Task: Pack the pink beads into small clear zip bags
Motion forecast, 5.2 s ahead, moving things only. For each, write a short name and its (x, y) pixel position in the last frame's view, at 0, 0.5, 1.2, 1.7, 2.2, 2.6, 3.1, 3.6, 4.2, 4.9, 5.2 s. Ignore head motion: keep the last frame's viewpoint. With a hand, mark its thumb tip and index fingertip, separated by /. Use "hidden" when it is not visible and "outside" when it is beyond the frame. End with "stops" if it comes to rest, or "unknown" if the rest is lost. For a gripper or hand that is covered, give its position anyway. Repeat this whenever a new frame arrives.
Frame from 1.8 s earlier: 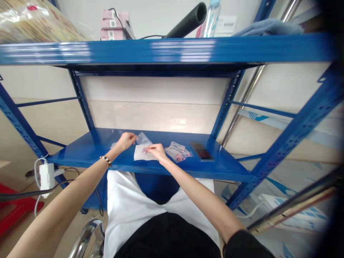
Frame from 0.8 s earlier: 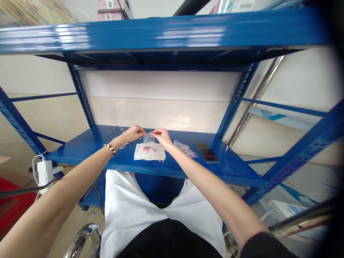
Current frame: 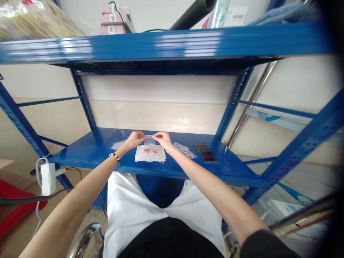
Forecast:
small clear zip bag: (149, 141) (151, 139) (150, 139) (142, 135) hidden hidden hidden hidden hidden hidden hidden
small clear zip bag: hidden hidden hidden hidden (176, 152) (175, 153) (168, 159) (165, 194) (162, 199) stops
left hand: (147, 138)/(146, 139) (147, 141)/(146, 142) (147, 143)/(147, 144) (137, 136)/(136, 136) unknown
right hand: (153, 136)/(154, 137) (153, 135)/(154, 136) (153, 142)/(152, 142) (154, 139)/(153, 136) (180, 150)/(176, 145) (176, 158)/(177, 157) (178, 165)/(173, 166) (174, 192)/(172, 197) (171, 189)/(170, 190) (163, 196)/(163, 203) (164, 194)/(163, 201)

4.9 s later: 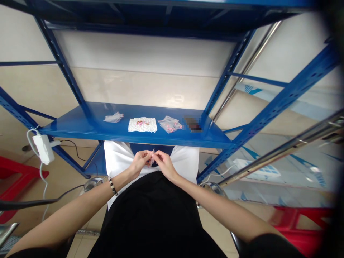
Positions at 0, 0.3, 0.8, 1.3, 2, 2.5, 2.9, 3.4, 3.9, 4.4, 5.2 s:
small clear zip bag: (153, 157) (153, 156) (154, 155) (155, 155) (153, 152) (153, 155) (153, 157) (157, 121) (151, 116) (146, 116) (146, 113)
left hand: (154, 153)/(154, 157) (155, 151)/(153, 154) (156, 152)/(154, 155) (151, 154)/(151, 155) (154, 155)/(152, 149) (155, 155)/(155, 144) (152, 152)/(150, 149) (147, 144)/(149, 146) (152, 148)/(153, 144) (152, 162)/(156, 146) (152, 162)/(157, 146)
right hand: (153, 154)/(153, 160) (154, 153)/(153, 159) (158, 153)/(158, 159) (161, 153)/(162, 156) (158, 154)/(158, 158) (158, 149)/(157, 146) (156, 152)/(156, 151) (162, 119)/(162, 119) (153, 112)/(153, 113) (145, 110)/(145, 112) (147, 108)/(146, 108)

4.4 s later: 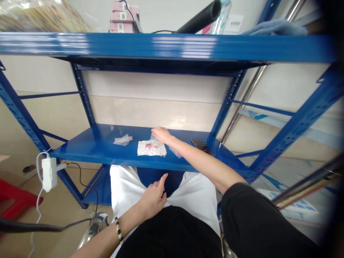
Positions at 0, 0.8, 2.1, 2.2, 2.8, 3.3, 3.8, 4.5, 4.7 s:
left hand: (164, 194)/(167, 174) (164, 193)/(169, 174) (154, 171)/(160, 160) (152, 161)/(155, 152) (155, 134)/(154, 135) (153, 132)/(154, 135) (153, 131)/(153, 132) (151, 131)/(151, 131) (146, 135)/(147, 130)
right hand: (154, 134)/(154, 135) (156, 132)/(155, 132) (156, 134)/(154, 134) (155, 134)/(153, 134) (157, 134)/(154, 134) (159, 134)/(158, 135) (159, 134)/(158, 135) (160, 133)/(159, 134) (159, 130)/(158, 131)

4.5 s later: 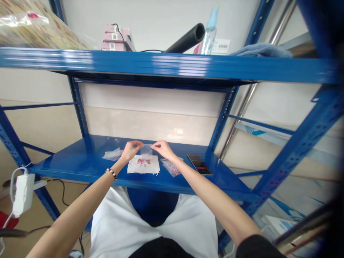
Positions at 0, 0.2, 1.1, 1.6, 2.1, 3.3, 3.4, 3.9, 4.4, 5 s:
small clear zip bag: (146, 150) (146, 147) (109, 153) hidden hidden hidden hidden hidden hidden hidden
small clear zip bag: hidden hidden hidden hidden (170, 162) (156, 203) (158, 204) (155, 210) (154, 207) (154, 200)
left hand: (143, 145)/(143, 144) (137, 149)/(138, 144) (154, 220)/(165, 201) (150, 229)/(164, 204) (152, 241)/(171, 221) (154, 202)/(152, 208) (153, 206)/(151, 209) (157, 212)/(155, 215) (151, 211)/(152, 214) (150, 194)/(150, 193)
right hand: (152, 146)/(151, 148) (152, 143)/(151, 144) (116, 149)/(111, 148) (116, 150)/(114, 140) (177, 163)/(175, 158) (161, 203)/(159, 197) (161, 204)/(162, 193) (155, 207)/(155, 214) (159, 209)/(158, 206) (161, 203)/(158, 192)

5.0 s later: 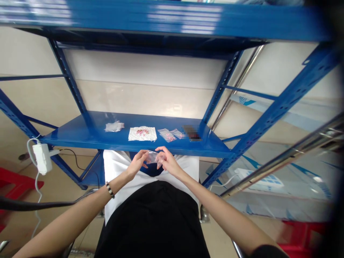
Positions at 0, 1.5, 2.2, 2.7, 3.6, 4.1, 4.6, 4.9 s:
small clear zip bag: (153, 157) (129, 128) (132, 125) (137, 122) (137, 121) (115, 119) (119, 124) hidden
left hand: (149, 153)/(150, 153) (124, 128)/(123, 128) (129, 121)/(130, 122) (136, 119)/(138, 118) (137, 116)/(138, 116) (110, 116)/(110, 118) (120, 129)/(119, 121) (145, 149)/(150, 138)
right hand: (159, 158)/(156, 151) (164, 158)/(162, 149) (158, 167)/(150, 159) (157, 172)/(146, 165) (158, 173)/(150, 177) (155, 177)/(149, 183) (168, 140)/(164, 136) (168, 133)/(169, 132)

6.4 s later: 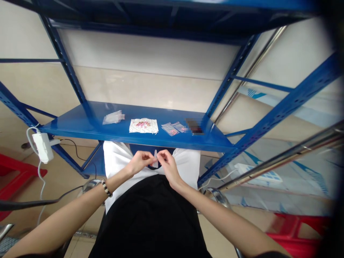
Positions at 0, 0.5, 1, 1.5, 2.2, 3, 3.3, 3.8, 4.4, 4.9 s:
small clear zip bag: (155, 159) (153, 162) (153, 160) (154, 163) (153, 158) (158, 149) (154, 144) (133, 119) (138, 118) (145, 114)
left hand: (157, 159)/(155, 163) (157, 164)/(153, 167) (155, 159)/(154, 162) (156, 164)/(155, 167) (151, 162)/(148, 165) (150, 146)/(152, 150) (144, 141)/(145, 144) (128, 118)/(127, 120) (137, 114)/(135, 115) (144, 111)/(142, 114)
right hand: (159, 155)/(158, 156) (154, 157)/(154, 161) (155, 158)/(155, 158) (154, 160)/(154, 163) (155, 161)/(157, 158) (164, 145)/(164, 145) (169, 143)/(165, 141) (174, 141)/(172, 138) (170, 146)/(167, 143) (167, 138)/(165, 134)

